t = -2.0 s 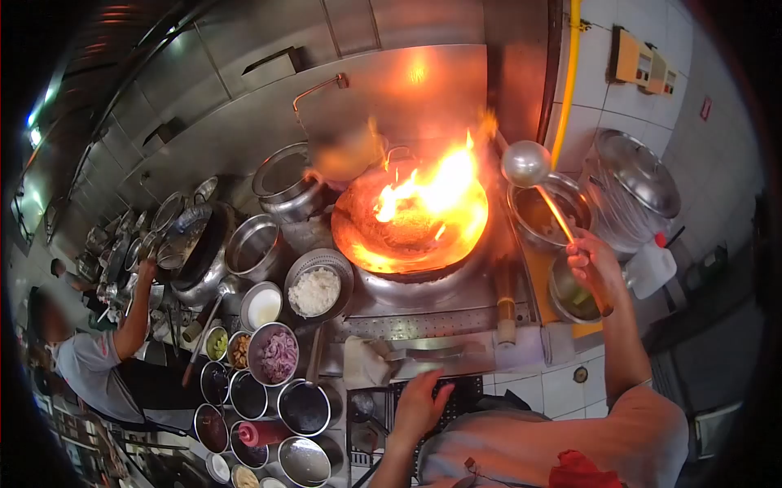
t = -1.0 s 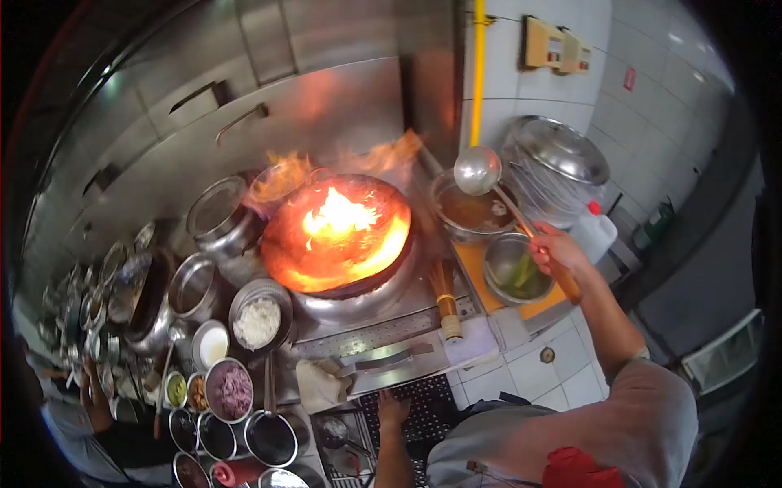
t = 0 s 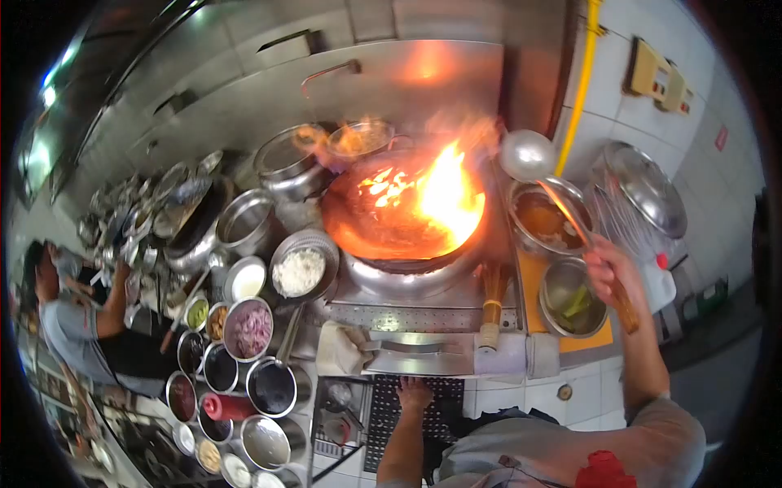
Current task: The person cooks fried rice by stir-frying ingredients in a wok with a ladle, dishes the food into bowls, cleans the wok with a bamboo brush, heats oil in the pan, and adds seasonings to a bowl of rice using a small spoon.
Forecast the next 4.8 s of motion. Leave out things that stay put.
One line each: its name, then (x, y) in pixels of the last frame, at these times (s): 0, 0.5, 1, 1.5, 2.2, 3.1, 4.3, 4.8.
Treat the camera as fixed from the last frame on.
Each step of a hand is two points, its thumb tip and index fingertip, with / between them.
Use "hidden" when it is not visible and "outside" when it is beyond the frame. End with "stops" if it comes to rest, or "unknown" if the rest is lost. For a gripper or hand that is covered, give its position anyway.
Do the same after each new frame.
long steel ladle with wooden handle: (568, 220) (574, 188) (322, 292) hidden hidden hidden hidden outside
small steel bowl of diced meat: hidden outside outside outside outside outside hidden (174, 483)
left hand: (432, 391)/(416, 372) (435, 387)/(416, 379) outside unknown
right hand: (600, 250)/(588, 233) (587, 255)/(582, 240) (389, 336)/(362, 321) unknown

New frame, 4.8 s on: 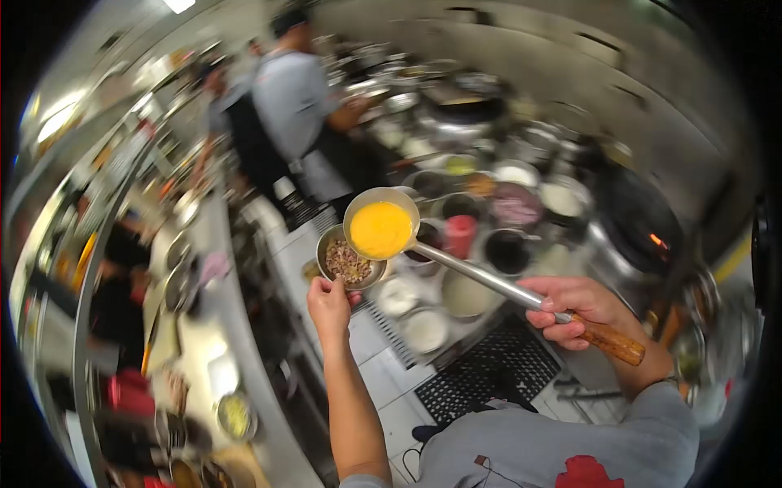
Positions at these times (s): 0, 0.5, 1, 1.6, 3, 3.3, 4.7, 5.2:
long steel ladle with wooden handle: (470, 273) (673, 231) (673, 247) (671, 244) (696, 253) (683, 242) (660, 240) (671, 248)
small steel bowl of diced meat: (348, 257) (612, 186) (609, 220) (576, 251) (652, 198) (630, 182) hidden hidden
left hand: (338, 276)/(336, 289) (602, 193)/(599, 196) (602, 225)/(599, 228) (565, 258)/(561, 261) (640, 195)/(641, 189) (627, 192)/(627, 189) (540, 340)/(543, 316) (564, 350)/(557, 336)
right hand: (547, 308)/(512, 290) (679, 255)/(673, 245) (677, 270)/(672, 261) (678, 275)/(674, 270) (706, 306)/(707, 284) (687, 284)/(685, 273) (665, 271)/(664, 264) (684, 291)/(681, 277)

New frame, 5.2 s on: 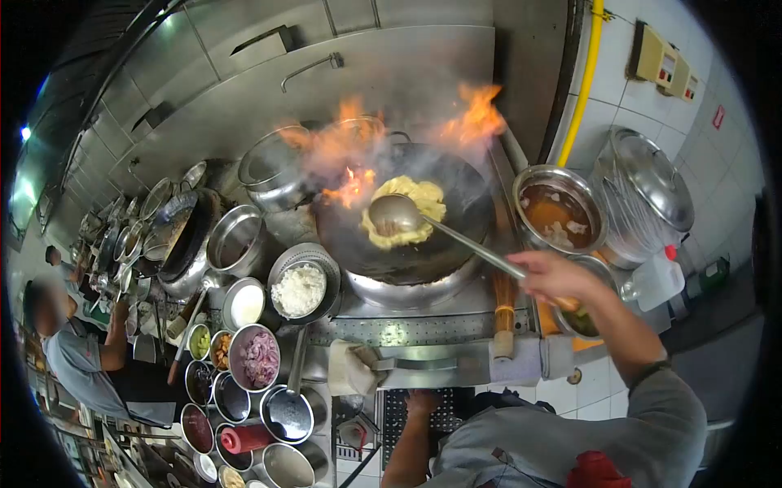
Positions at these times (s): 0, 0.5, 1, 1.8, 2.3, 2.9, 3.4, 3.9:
long steel ladle with wooden handle: (464, 242) (475, 214) (465, 208) (501, 238) (510, 214) (463, 199) (452, 226) (491, 221)
steel bowl of white rice: (299, 288) (299, 288) (299, 288) (299, 288) (299, 288) (300, 289) (300, 288) (307, 245)
left hand: (440, 393)/(425, 380) (440, 397)/(434, 383) (432, 291)/(422, 283) (422, 300)/(413, 298) (418, 293)/(410, 290) (302, 315)/(295, 318) (297, 311)/(297, 310) (291, 280)/(288, 285)
right hand: (524, 285)/(507, 260) (552, 250)/(526, 225) (540, 233)/(513, 215) (599, 255)/(574, 238) (609, 226)/(581, 212) (538, 229)/(517, 211) (521, 274)/(504, 245) (570, 264)/(553, 239)

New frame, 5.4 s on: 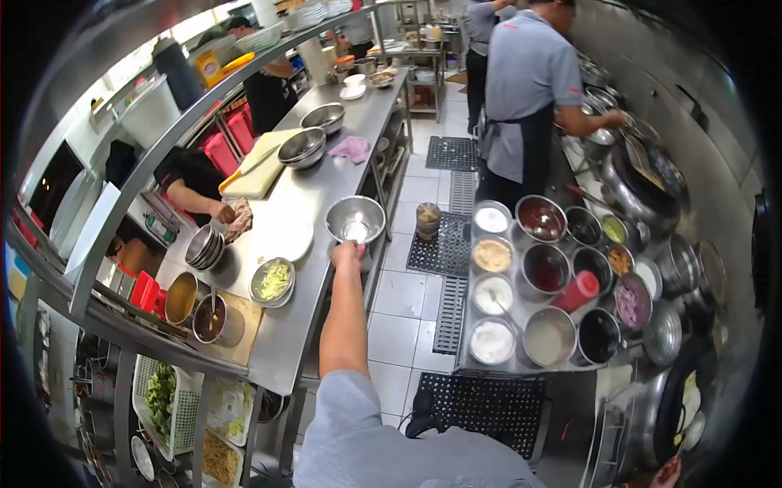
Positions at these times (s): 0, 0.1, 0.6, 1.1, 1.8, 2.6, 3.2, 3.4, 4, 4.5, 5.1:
steel bowl of white rice: (356, 221) (321, 203) (279, 181) hidden hidden hidden hidden hidden hidden hidden hidden
steel bowl of shredded green vegetables: (272, 281) (272, 281) (273, 284) (470, 350) (715, 373) (355, 224) hidden hidden hidden hidden hidden
left hand: (354, 240)/(353, 239) (327, 226)/(323, 224) (256, 300)/(260, 304) unknown
right hand: (679, 461)/(676, 460) (682, 458)/(680, 458) (690, 444)/(694, 440) unknown

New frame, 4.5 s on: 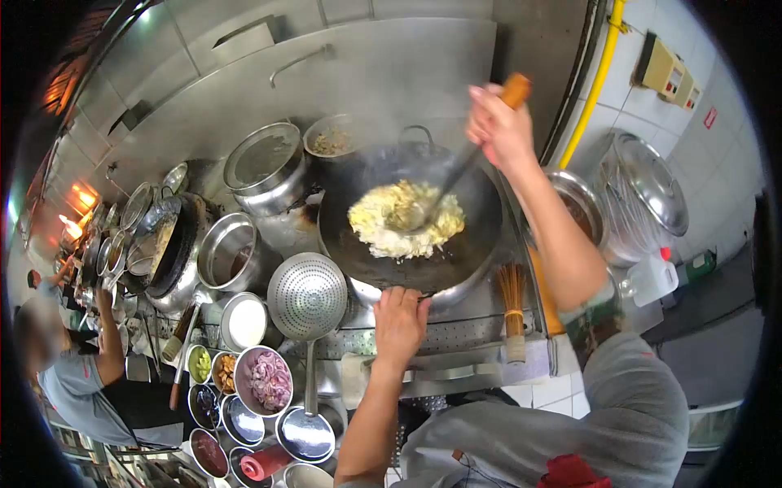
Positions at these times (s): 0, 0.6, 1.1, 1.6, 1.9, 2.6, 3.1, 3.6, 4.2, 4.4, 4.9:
long steel ladle with wooden handle: (462, 168) (472, 171) (476, 172) (464, 147) (444, 148) (450, 201) (476, 170) (475, 162) (449, 179) (484, 175) (462, 140)
large black wok: (411, 220) (416, 225) (416, 237) (411, 218) (413, 222) (410, 228) (409, 220) (418, 246) (415, 224) (410, 248) (415, 217)
left hand: (428, 303)/(420, 298) (446, 326)/(435, 327) (437, 347)/(429, 348) (429, 304)/(421, 300) (433, 310)/(424, 311) (431, 336)/(424, 334) (422, 305)/(413, 300) (442, 328)/(430, 325) (433, 333)/(425, 332) (429, 346)/(422, 346) (429, 303)/(419, 291)
right hand: (482, 69)/(501, 96) (484, 57)/(497, 72) (475, 59)/(499, 87) (468, 69)/(489, 87) (442, 47)/(463, 63) (452, 82)/(468, 103) (510, 64)/(526, 90) (469, 41)/(489, 54) (440, 70)/(459, 88) (492, 50)/(519, 77) (469, 56)/(490, 78)

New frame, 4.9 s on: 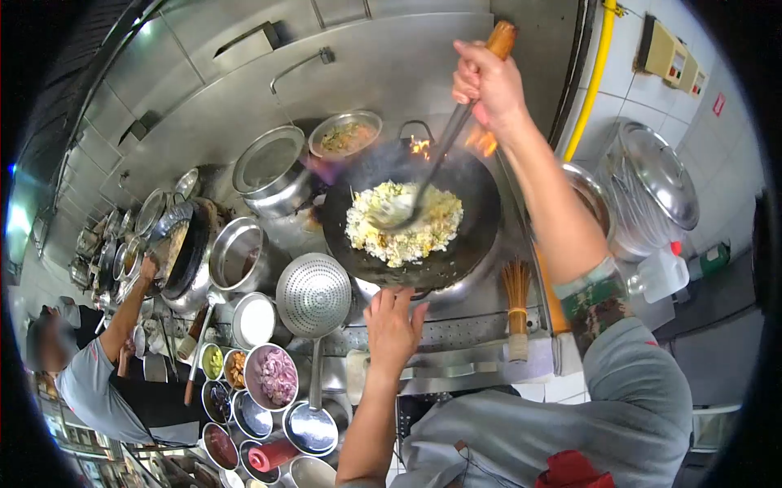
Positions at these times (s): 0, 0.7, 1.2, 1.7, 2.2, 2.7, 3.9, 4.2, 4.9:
long steel ladle with wooden handle: (445, 140) (457, 183) (472, 157) (427, 153) (458, 182) (461, 179) (426, 171) (454, 159) (465, 159)
large black wok: (411, 217) (420, 254) (410, 221) (412, 217) (420, 259) (415, 233) (412, 219) stops
red squeeze bottle: (272, 455) (272, 455) (272, 455) (272, 455) (272, 455) (272, 455) (269, 452) (248, 454) (342, 318)
left hand: (423, 302)/(413, 290) (434, 362)/(425, 359) (420, 314)/(413, 313) (425, 307)/(415, 299) (436, 365)/(425, 365) (425, 337)/(415, 337) (268, 440)/(253, 457) (247, 443)/(229, 452) (366, 324)/(334, 286)
right hand: (446, 54)/(470, 75) (454, 43)/(484, 66) (477, 29)/(508, 61) (426, 69)/(450, 87) (460, 52)/(490, 80) (448, 55)/(484, 80) (422, 88)/(448, 105) (467, 71)/(485, 90) (425, 85)/(451, 106)

